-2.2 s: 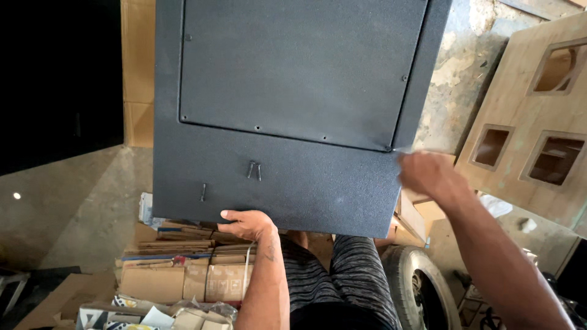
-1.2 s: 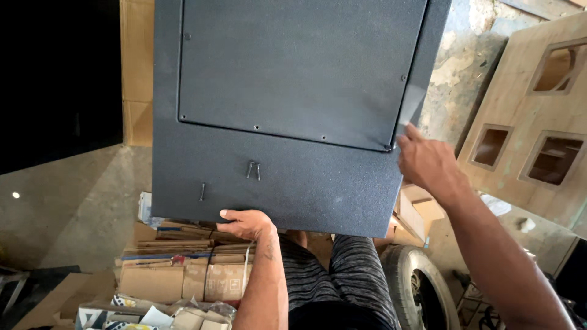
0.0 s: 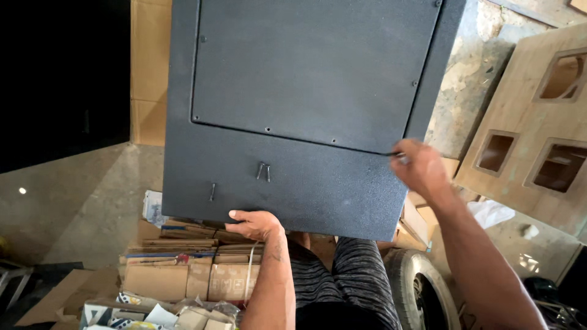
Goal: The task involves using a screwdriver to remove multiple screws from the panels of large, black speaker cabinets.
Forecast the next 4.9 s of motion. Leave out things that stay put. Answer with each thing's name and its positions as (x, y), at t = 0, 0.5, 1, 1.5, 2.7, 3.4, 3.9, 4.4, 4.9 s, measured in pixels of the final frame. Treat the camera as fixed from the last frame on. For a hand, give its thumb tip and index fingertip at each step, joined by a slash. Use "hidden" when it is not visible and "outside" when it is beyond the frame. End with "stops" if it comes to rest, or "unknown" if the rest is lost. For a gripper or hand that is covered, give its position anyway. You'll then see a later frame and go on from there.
silver hex key: (401, 158) (411, 119) (421, 80) hidden (426, 53) (409, 112) (426, 77) (432, 91) (389, 100)
black screw: (390, 154) (338, 174) stops
right hand: (391, 164)/(391, 157) (393, 165)/(389, 158) (424, 80)/(425, 80) (421, 80)/(424, 84) (434, 66)/(446, 33) (430, 78)/(421, 69) (414, 91)/(414, 103) (446, 60)/(449, 61) (415, 66)/(427, 82)

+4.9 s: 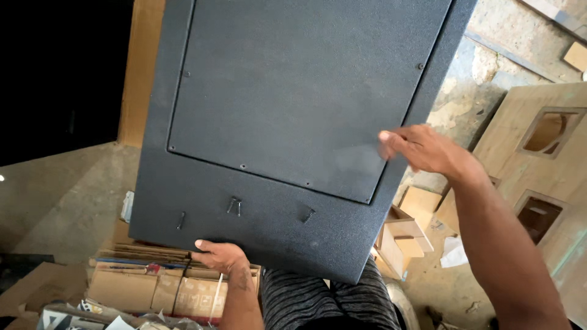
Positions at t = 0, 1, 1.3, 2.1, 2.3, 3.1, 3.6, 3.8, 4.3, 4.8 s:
silver hex key: (360, 158) (416, 111) (413, 131) (363, 153) (358, 161) (343, 187) (334, 203) hidden hidden hidden
black screw: (393, 139) (394, 140) (392, 139) hidden hidden (391, 138) (277, 214) (272, 214) hidden hidden
left hand: (195, 245)/(195, 249) (195, 245)/(192, 253) (195, 246)/(192, 252) (194, 245)/(194, 250) (194, 246)/(198, 249) (198, 240)/(190, 247) (196, 241)/(186, 246) (209, 242)/(187, 250) (295, 228)/(267, 221) (292, 230)/(286, 227)
right hand: (386, 131)/(398, 145) (407, 142)/(419, 128) (415, 152)/(410, 157) (391, 132)/(413, 139) (388, 131)/(396, 142) (401, 147)/(405, 144) (281, 209)/(279, 205) (280, 209)/(279, 207) (362, 149)/(364, 147) (425, 59)/(427, 63)

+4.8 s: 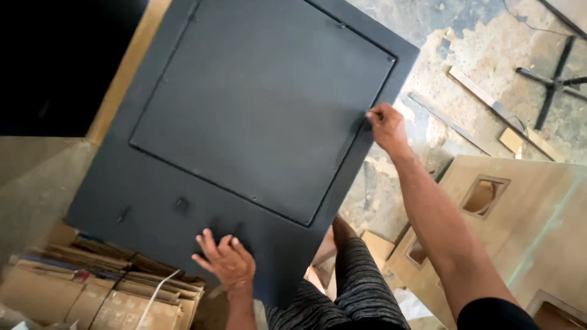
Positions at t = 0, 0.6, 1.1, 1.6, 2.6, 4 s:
silver hex key: hidden (400, 148) (373, 116) (322, 102) (340, 88) (373, 114)
left hand: (231, 242)/(227, 239) (238, 235)/(218, 227) stops
right hand: (370, 115)/(371, 118) (366, 114)/(369, 117) (373, 114)/(387, 117) (354, 119)/(346, 107) (374, 107)/(378, 113) (373, 132)/(379, 136)

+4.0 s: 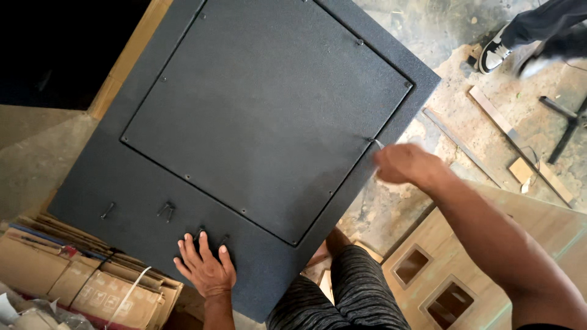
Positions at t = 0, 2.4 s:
silver hex key: (379, 144) (307, 190)
right hand: (376, 163)/(382, 167) (271, 221)/(266, 214)

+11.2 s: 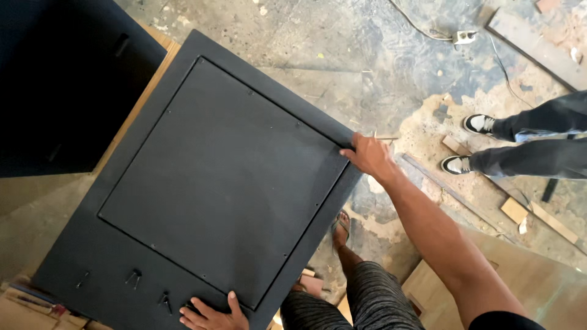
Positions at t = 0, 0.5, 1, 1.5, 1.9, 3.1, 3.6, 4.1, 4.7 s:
silver hex key: hidden hidden (245, 271) hidden hidden hidden hidden (302, 113) (271, 123)
black screw: (348, 156) (344, 154) (192, 253) (155, 290) (127, 317) hidden hidden hidden hidden
right hand: (342, 152)/(358, 147) (352, 154)/(355, 157) (189, 260)/(195, 254) (192, 255)/(201, 252) (300, 132)/(300, 130) (303, 126)/(305, 128) (301, 129)/(305, 128) (306, 101)/(298, 93) (293, 137)/(307, 125)

